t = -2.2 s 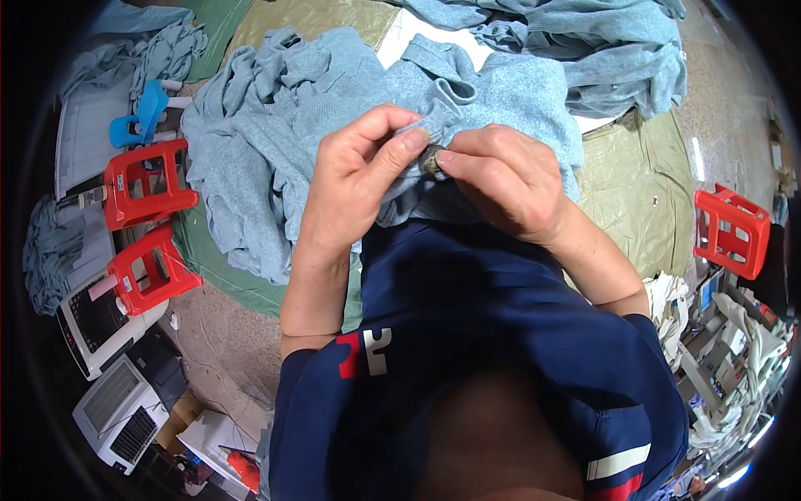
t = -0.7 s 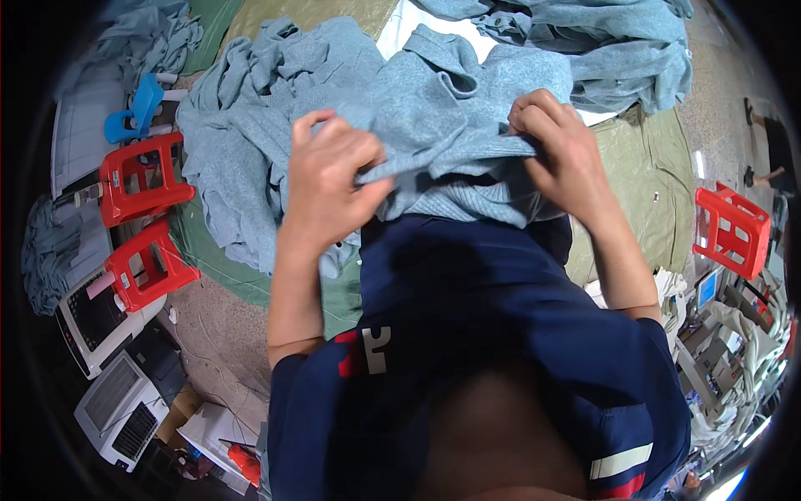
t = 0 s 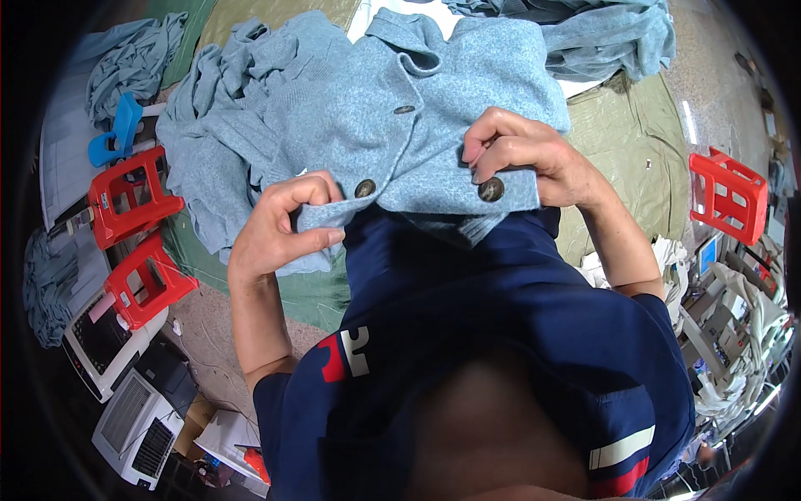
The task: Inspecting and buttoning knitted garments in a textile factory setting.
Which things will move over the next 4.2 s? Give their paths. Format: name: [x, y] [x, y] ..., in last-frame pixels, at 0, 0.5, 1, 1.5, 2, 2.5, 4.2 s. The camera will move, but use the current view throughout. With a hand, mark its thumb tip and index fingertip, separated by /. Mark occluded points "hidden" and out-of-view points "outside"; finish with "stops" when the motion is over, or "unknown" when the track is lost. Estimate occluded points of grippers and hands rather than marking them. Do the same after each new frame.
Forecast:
light blue knitted cardigan: [419, 125] [401, 128] [412, 112] [406, 97] [450, 97] [451, 89] [252, 157]
left hand: [340, 244]/[316, 224] [284, 219]/[268, 217] [379, 142]/[383, 130] [399, 159]/[391, 140] [374, 185]/[359, 167] [357, 165]/[353, 169] [288, 189]/[268, 191]
right hand: [516, 180]/[483, 178] [513, 161]/[493, 145] [462, 163]/[460, 154] [424, 158]/[426, 156] [380, 180]/[391, 154] [394, 179]/[389, 157] outside

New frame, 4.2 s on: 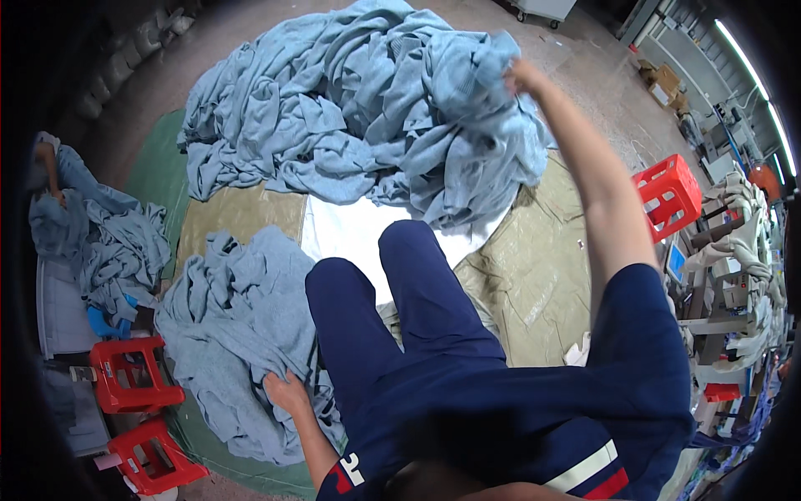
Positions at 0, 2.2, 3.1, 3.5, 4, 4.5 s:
light blue knitted cardigan: [257, 344] [279, 395] stops
light blue knitted cardigan: [473, 81] [370, 130] [376, 304] [410, 285] [409, 301] [405, 300]
left hand: [291, 372]/[274, 374] [237, 351]/[228, 346] [455, 363]/[441, 313] [364, 372]/[353, 352] [371, 420]/[369, 403] [366, 227]/[363, 201]
right hand: [499, 72]/[498, 61] [552, 24]/[543, 16] [438, 258]/[425, 253] [595, 200]/[589, 173] [541, 260]/[533, 252] [489, 314]/[465, 294]

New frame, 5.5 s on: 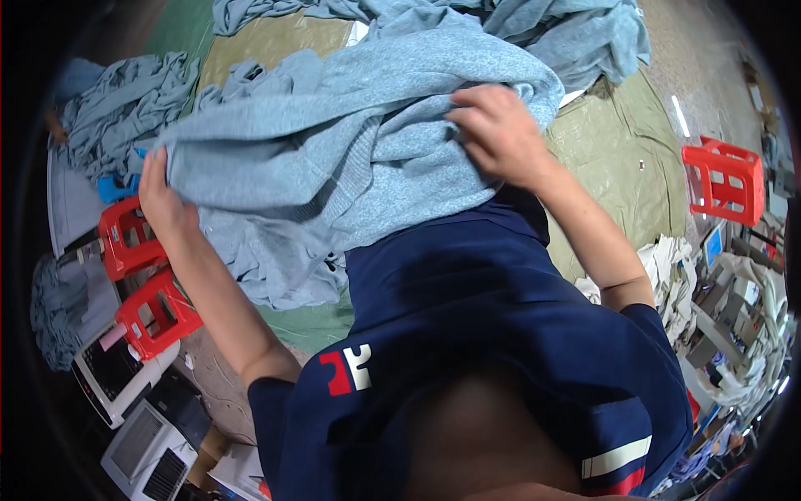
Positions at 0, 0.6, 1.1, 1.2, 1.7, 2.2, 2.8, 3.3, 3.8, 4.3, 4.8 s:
light blue knitted cardigan: [376, 144] [393, 145] [407, 145] [400, 147] [427, 144] [430, 143] [474, 118] [432, 155] [395, 154] [395, 153] [405, 137]
left hand: [155, 151]/[159, 139] [62, 209]/[67, 192] [161, 146]/[165, 135] [159, 149]/[163, 138] [240, 162]/[237, 152] [349, 121]/[345, 106] [139, 229]/[148, 191] [387, 102]/[385, 84] [330, 205]/[325, 182] [270, 207]/[265, 198] [399, 187]/[399, 178]
right hand: [477, 126]/[461, 104] [616, 173]/[616, 169] [525, 118]/[534, 104] [527, 98]/[531, 92] [495, 138]/[502, 129] [491, 98]/[503, 89] [769, 199]/[771, 193] [427, 98]/[419, 82] [472, 62]/[465, 43] [473, 67]/[480, 37] [421, 206]/[418, 196]

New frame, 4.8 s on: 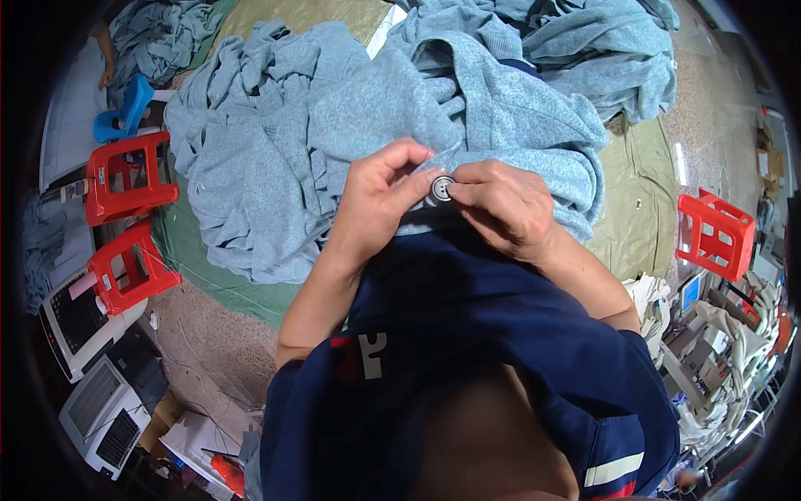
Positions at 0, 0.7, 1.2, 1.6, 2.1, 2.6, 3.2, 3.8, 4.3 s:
light blue knitted cardigan: [457, 132] [460, 142] [463, 155] [458, 137] [456, 140] [454, 130] [449, 108] [443, 94] [443, 95]
left hand: [436, 179]/[437, 169] [421, 242]/[416, 217] [407, 280]/[422, 262] [429, 208]/[431, 201] [377, 77]/[369, 72] [371, 103]/[368, 99] [433, 115]/[431, 109] [432, 153]/[428, 134] [433, 143]/[420, 118]
right hand: [457, 203]/[460, 193] [435, 234]/[432, 218] [446, 264]/[454, 258] [458, 198]/[477, 194] [479, 53]/[474, 48] [529, 104]/[526, 87] [463, 144]/[456, 124] [447, 141]/[427, 117] [452, 149]/[452, 134]

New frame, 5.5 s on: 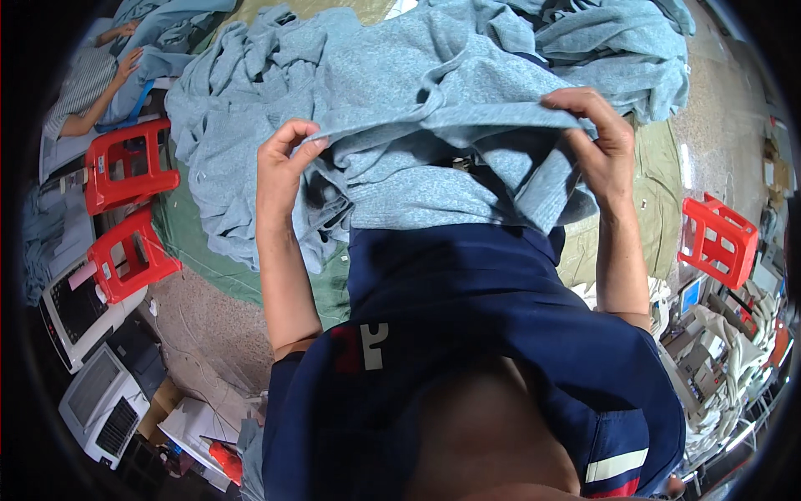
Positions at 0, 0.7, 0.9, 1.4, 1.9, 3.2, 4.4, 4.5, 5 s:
light blue knitted cardigan: [451, 113] [462, 96] [443, 78] [432, 87] [454, 85] [454, 119] [461, 109] [460, 110] [455, 98]
left hand: [322, 142]/[319, 138] [419, 151]/[415, 126] [426, 163]/[427, 145] [433, 168]/[436, 144] [417, 139]/[404, 105] [314, 156]/[311, 152] [416, 156]/[416, 148] [425, 166]/[419, 150] [429, 199]/[417, 174]
right hand: [568, 128]/[551, 104] [437, 153]/[435, 142] [449, 158]/[437, 129] [466, 141]/[459, 127] [443, 138]/[443, 115] [432, 195]/[436, 160] [446, 183]/[443, 172] [444, 180]/[442, 169] [428, 188]/[435, 157]

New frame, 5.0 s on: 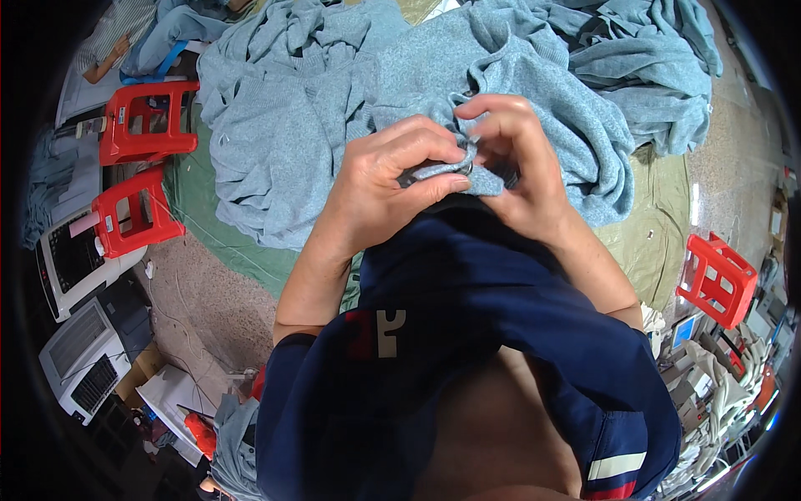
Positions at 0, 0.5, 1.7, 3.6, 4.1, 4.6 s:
light blue knitted cardigan: [501, 94] [508, 100] [315, 132] hidden hidden hidden
light blue knitted cardigan: hidden hidden [659, 12] [333, 160] [520, 150] [513, 127]
left hand: [463, 184]/[457, 158] [439, 164]/[443, 168] [314, 155]/[281, 150] unknown
right hand: [464, 174]/[477, 144] [459, 168]/[477, 157] [725, 54]/[720, 44] [349, 125]/[335, 53] [720, 163]/[717, 123] [527, 189]/[555, 160]

